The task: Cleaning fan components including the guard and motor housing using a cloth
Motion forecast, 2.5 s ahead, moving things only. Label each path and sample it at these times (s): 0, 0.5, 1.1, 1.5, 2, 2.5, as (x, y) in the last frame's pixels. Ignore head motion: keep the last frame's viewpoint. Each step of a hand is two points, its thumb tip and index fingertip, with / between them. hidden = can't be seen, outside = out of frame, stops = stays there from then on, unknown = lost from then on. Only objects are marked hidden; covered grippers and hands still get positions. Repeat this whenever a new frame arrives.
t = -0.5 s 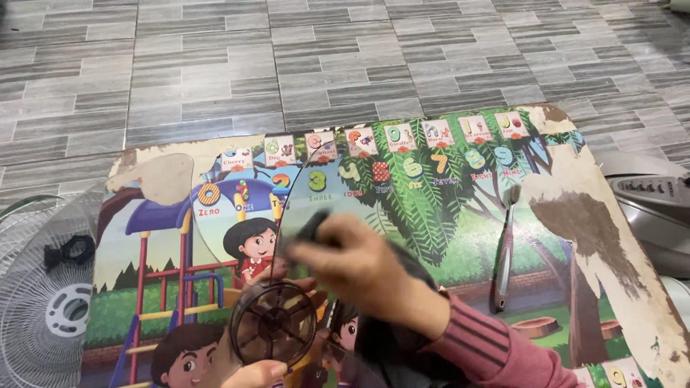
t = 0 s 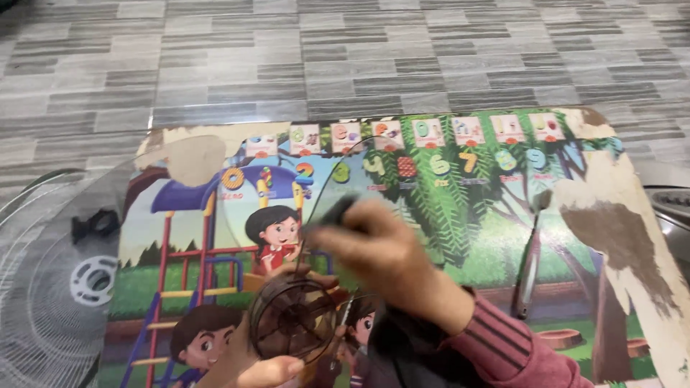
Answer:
dark gray cloth: (399, 318) (415, 286) (412, 342) (406, 322) (406, 315) (400, 311)
left hand: (289, 365)/(305, 265) (296, 348)/(306, 277) (296, 366)/(296, 272) (308, 370)/(307, 276) (304, 365)/(309, 265) (285, 368)/(298, 276)
right hand: (331, 244)/(319, 230) (383, 168)/(383, 140) (327, 256)/(312, 222) (349, 206)/(350, 174) (353, 224)/(340, 194) (340, 208)/(336, 184)

